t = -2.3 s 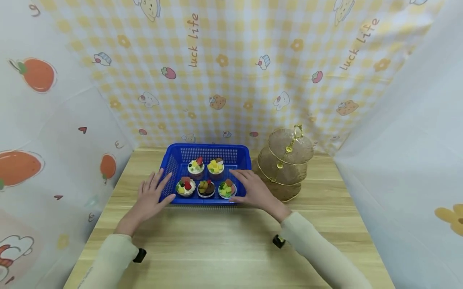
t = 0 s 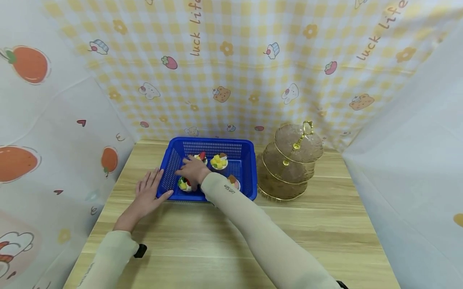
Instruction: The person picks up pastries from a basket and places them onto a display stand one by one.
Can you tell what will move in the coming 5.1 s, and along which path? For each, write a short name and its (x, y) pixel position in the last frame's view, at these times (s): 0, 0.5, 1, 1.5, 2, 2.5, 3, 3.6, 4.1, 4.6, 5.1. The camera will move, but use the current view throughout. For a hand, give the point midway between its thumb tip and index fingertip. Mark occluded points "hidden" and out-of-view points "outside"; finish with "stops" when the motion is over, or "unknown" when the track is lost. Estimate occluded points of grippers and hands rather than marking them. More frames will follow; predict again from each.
white cream cupcake with strawberry and mixed fruit: (186, 184) (185, 185) (181, 181) (183, 175) (225, 173) (275, 163) (294, 146) (293, 140) (292, 140) (292, 141) (288, 139)
right hand: (179, 183) (178, 185) (175, 180) (177, 172) (220, 169) (276, 159) (296, 143) (292, 139) (291, 139) (289, 140) (296, 145)

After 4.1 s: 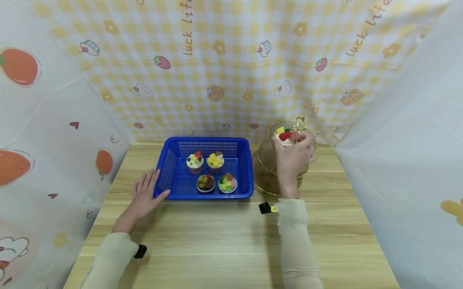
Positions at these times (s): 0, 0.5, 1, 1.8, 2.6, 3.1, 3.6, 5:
right hand: (285, 135) (283, 136) (290, 141) (243, 175) (205, 180) (200, 184) (200, 184) (196, 183)

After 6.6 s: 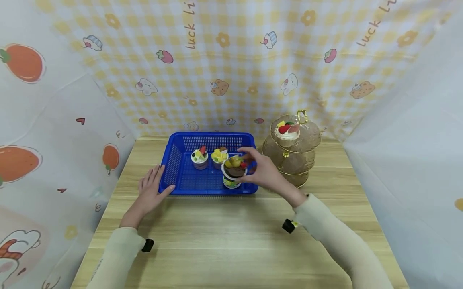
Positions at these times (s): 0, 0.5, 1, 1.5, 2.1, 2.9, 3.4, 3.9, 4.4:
chocolate cupcake with fruit topping: (235, 167) (295, 163) (322, 138) (316, 130) (314, 131) stops
right hand: (234, 165) (296, 162) (324, 136) (320, 126) (316, 127) (320, 127) (329, 128) (271, 166) (225, 170)

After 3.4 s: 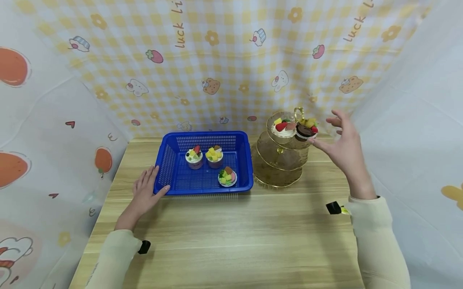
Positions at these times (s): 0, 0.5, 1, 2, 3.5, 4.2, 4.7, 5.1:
right hand: (319, 123) (265, 163) (219, 168) (219, 168) (216, 177) (218, 178) stops

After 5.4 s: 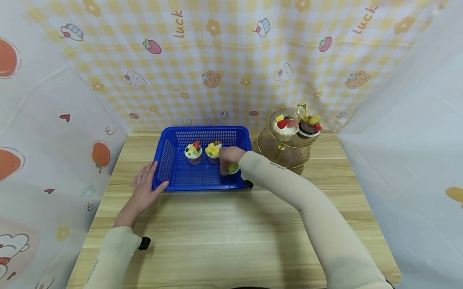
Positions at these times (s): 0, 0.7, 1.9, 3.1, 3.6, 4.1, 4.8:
pink cupcake with green and yellow fruit: (232, 167) (225, 155) (279, 151) (273, 145) (271, 147) stops
right hand: (221, 166) (220, 157) (274, 151) (271, 141) (269, 149) (275, 159) (248, 157)

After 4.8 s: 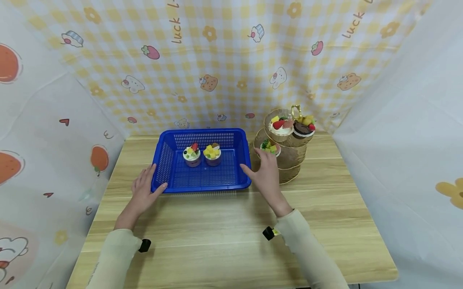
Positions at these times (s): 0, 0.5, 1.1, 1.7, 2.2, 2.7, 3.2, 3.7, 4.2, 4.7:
cupcake with yellow mango cubes: (212, 153) (212, 153) (212, 153) (212, 153) (212, 152) (212, 153) (213, 152) (213, 146) (213, 136) (213, 133)
right hand: (245, 158) (223, 148) (216, 144) (212, 153) (211, 154) (211, 154) (212, 154) (212, 146) (211, 137) (210, 133)

